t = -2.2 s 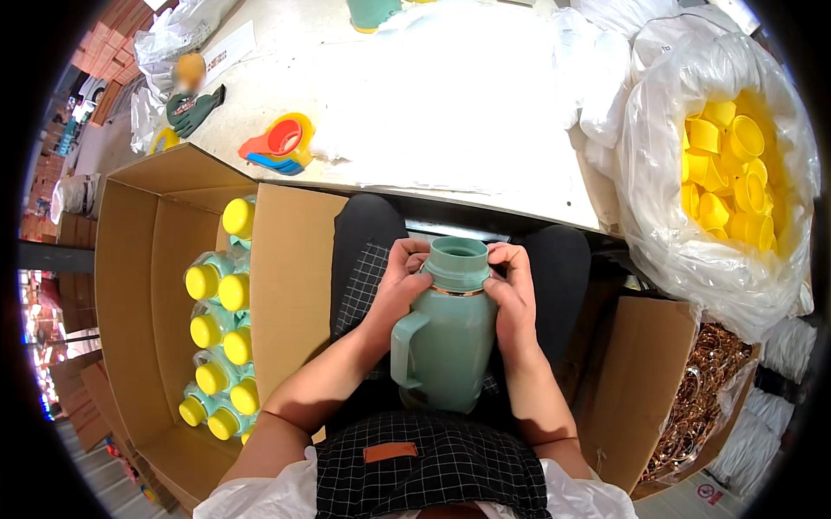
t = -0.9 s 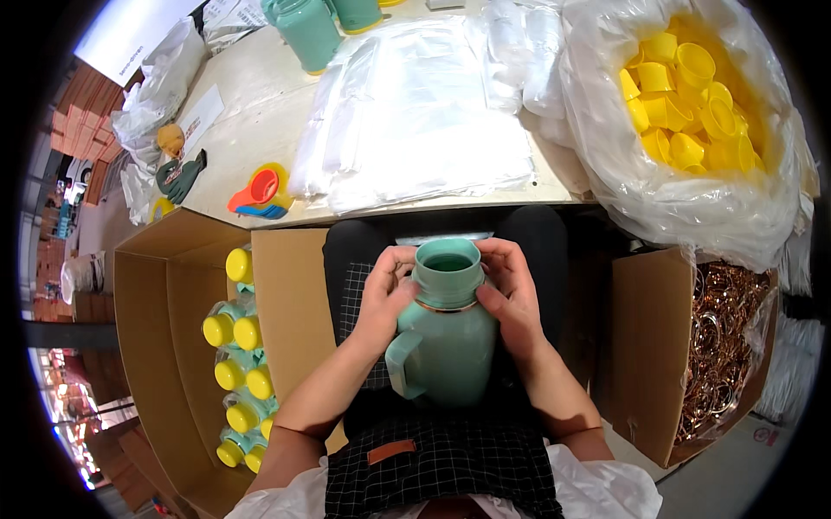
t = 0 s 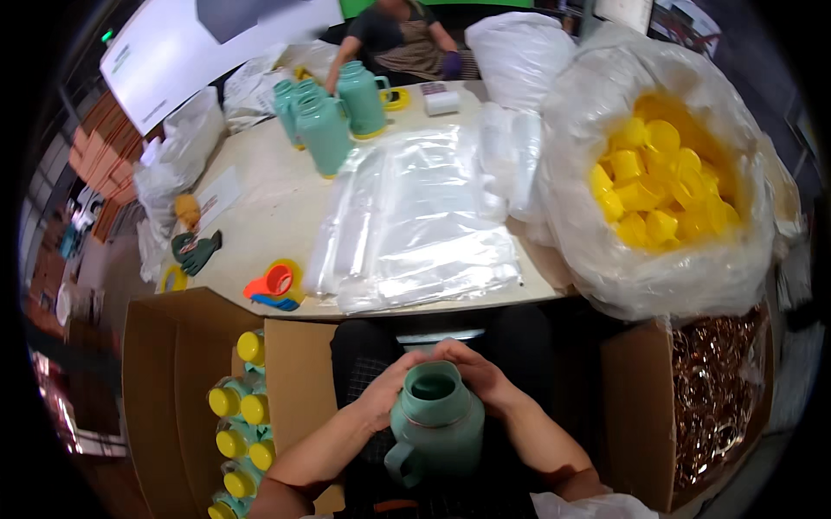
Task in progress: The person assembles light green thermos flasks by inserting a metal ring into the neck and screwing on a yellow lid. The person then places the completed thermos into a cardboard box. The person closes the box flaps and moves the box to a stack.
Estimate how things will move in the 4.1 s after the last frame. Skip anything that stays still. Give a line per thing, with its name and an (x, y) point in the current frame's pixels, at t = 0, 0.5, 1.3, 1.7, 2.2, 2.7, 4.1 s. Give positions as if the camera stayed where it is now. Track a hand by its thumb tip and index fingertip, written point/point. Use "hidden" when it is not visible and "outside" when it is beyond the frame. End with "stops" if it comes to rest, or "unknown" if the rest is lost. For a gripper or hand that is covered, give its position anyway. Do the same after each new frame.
light green thermos flask: (436, 426) (494, 359) (395, 315) (380, 330) (479, 392) (486, 385) (485, 385)
yellow lid: hidden hidden (597, 250) (435, 412) (414, 439) (415, 426) (412, 426)
copper metal ring: (434, 419) (493, 362) (430, 355) (423, 394) hidden hidden hidden
left hand: (422, 366)/(431, 363) (380, 364)/(401, 367) (384, 368)/(375, 339) (360, 379)/(350, 345) (428, 348)/(427, 352) (461, 264)/(455, 267) (437, 247)/(444, 252)
right hand: (440, 365)/(430, 360) (473, 398)/(499, 344) (595, 261)/(617, 237) (458, 425)/(469, 373) (515, 368)/(501, 331) (483, 330)/(482, 330) (483, 324)/(489, 327)

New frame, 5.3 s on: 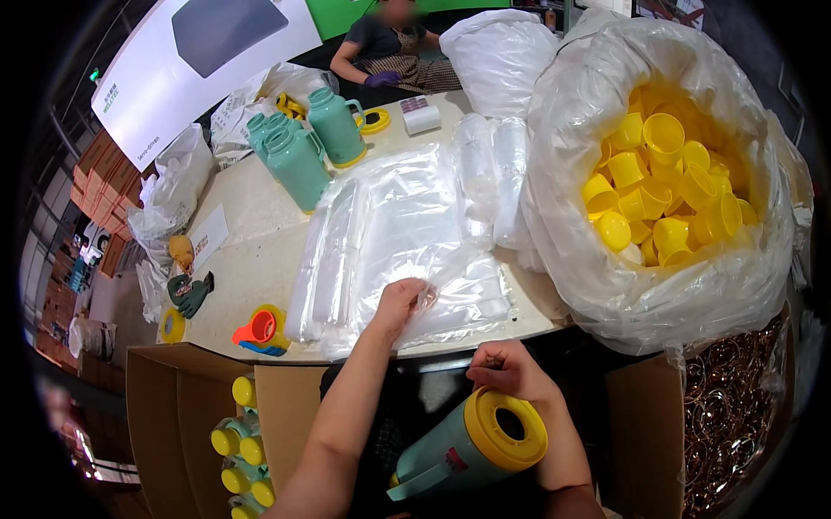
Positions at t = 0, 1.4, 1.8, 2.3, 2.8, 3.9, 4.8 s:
light green thermos flask: (470, 444) (467, 444) (460, 439) (460, 439) (417, 437) outside hidden
clear plastic bag: (439, 288) (441, 286) (443, 310) (475, 342) (450, 409) outside hidden
left hand: (421, 283)/(430, 289) (421, 283)/(430, 289) (440, 310)/(448, 314) (394, 352)/(398, 358) (389, 466)/(369, 428) outside (281, 156)/(267, 151)
right hand: (468, 376)/(476, 377) (467, 374)/(475, 376) (466, 346)/(473, 336) (543, 326)/(549, 328) (462, 468)/(467, 443) (345, 464)/(328, 440) (363, 397)/(358, 378)

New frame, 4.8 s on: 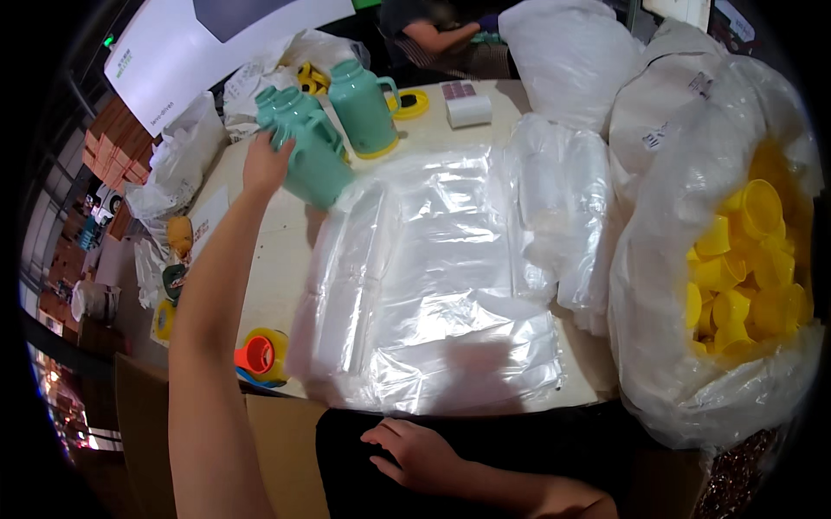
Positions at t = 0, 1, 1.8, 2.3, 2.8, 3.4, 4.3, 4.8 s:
light green thermos flask: (312, 165) (408, 506) (427, 503) (429, 513) outside outside outside (412, 451)
copper metal ring: hidden hidden hidden (422, 484) outside outside outside (425, 505)
left hand: (288, 142)/(272, 133) (401, 496)/(418, 461) (408, 476)/(418, 449) (408, 494)/(411, 463) outside/(405, 488) (393, 518)/(408, 499) (392, 469)/(393, 453) (382, 485)/(392, 467)
right hand: (374, 461)/(369, 441) (693, 502)/(695, 498) (723, 480)/(726, 479) (435, 512)/(437, 515) outside (452, 510)/(446, 497) outside/(514, 508) (648, 412)/(675, 389)

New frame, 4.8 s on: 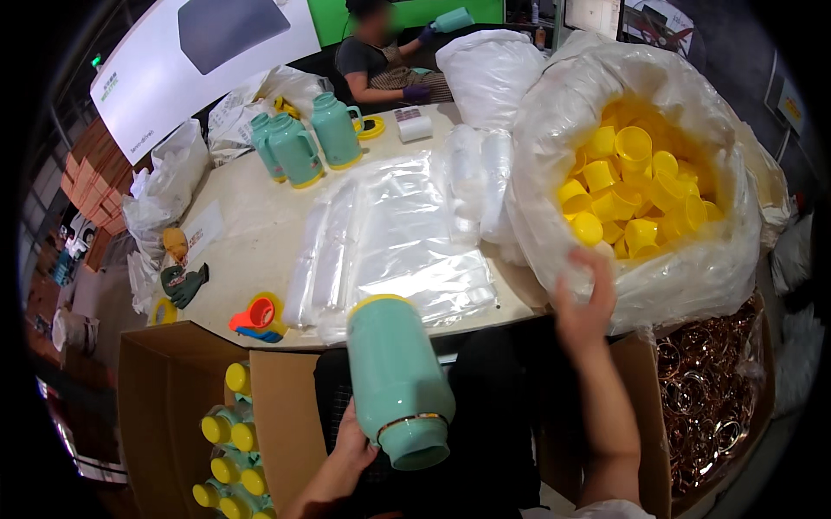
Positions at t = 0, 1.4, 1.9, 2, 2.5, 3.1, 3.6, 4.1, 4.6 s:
light green thermos flask: (397, 380) (478, 400) (461, 412) (455, 408) (455, 408) (380, 401) (199, 448) (205, 446) (199, 442)
yellow lid: (586, 230) (586, 230) (586, 230) (586, 230) (586, 230) (291, 391) (165, 434) (189, 449) (193, 446)
clear plastic bag: hidden hidden (437, 281) (448, 284) (471, 326) (361, 393) (193, 447) (204, 446) (199, 442)
left hand: (373, 403)/(381, 388) (475, 432)/(477, 422) (424, 270)/(424, 280) (436, 280)/(445, 288) (420, 334)/(424, 331) (372, 464)/(346, 435) (195, 463)/(204, 471) (226, 446)/(205, 439) (294, 446)/(257, 426)
right hand: (562, 280)/(574, 256) (494, 394)/(492, 343) (462, 336)/(465, 335) (466, 320)/(473, 320) (543, 316)/(547, 315) (405, 474)/(402, 443) (319, 483)/(295, 451) (445, 453)/(444, 438) (437, 367)/(435, 360)

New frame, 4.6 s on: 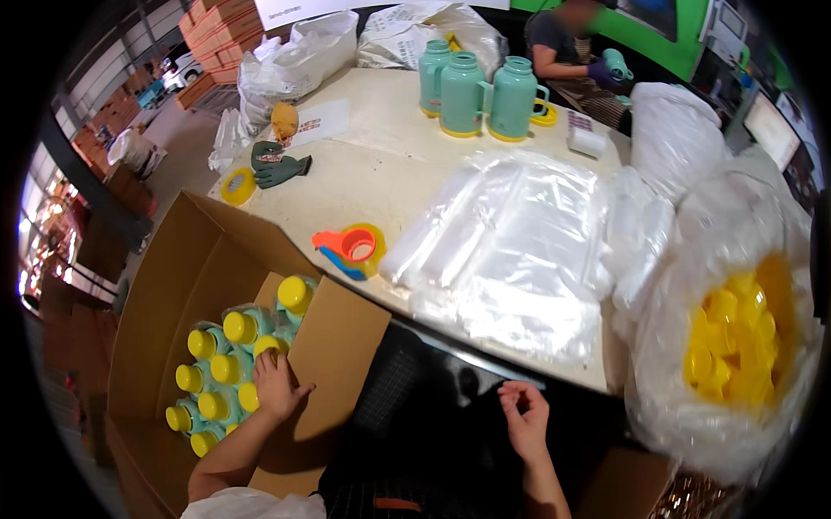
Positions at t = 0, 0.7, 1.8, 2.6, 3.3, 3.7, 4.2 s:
light green thermos flask: (513, 99) (513, 99) (513, 99) (571, 163) (475, 484) (451, 464) (454, 446)
light green thermos flask: (434, 78) (434, 78) (342, 155) stops
left hand: (309, 388)/(281, 352) (386, 221)/(370, 185) (325, 167)/(320, 150) (546, 257)/(515, 198) (492, 511)/(517, 434) (484, 443)/(500, 407) (489, 410)/(495, 389)
right hand: (504, 397)/(505, 388) (490, 128)/(498, 110) (435, 123)/(454, 100) (563, 179)/(627, 152) outside (663, 505)/(661, 506) (647, 482)/(645, 486)

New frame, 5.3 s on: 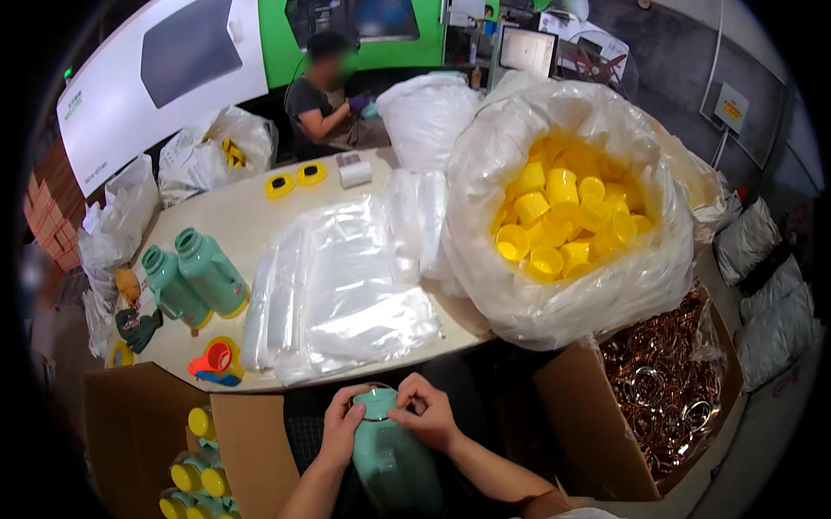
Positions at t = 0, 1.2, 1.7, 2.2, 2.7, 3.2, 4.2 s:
light green thermos flask: (393, 454) (390, 460) (398, 473) (426, 408) (369, 398) (347, 378) (423, 430)
yellow lid: hidden hidden hidden hidden (552, 264) (406, 440) (371, 466)
copper metal ring: (374, 402) (387, 446) (403, 478) (440, 408) (409, 451) (390, 424) hidden
left hand: (362, 405)/(367, 388) (366, 444)/(352, 415) (372, 429)/(384, 418) (355, 442)/(377, 438) (354, 443)/(345, 416) (337, 426)/(325, 403) (378, 312)/(378, 321)
right hand: (390, 414)/(399, 404) (412, 424)/(404, 414) (392, 421)/(384, 411) (435, 449)/(456, 389) (536, 278)/(542, 271) (423, 452)/(431, 389) (424, 381)/(424, 377)

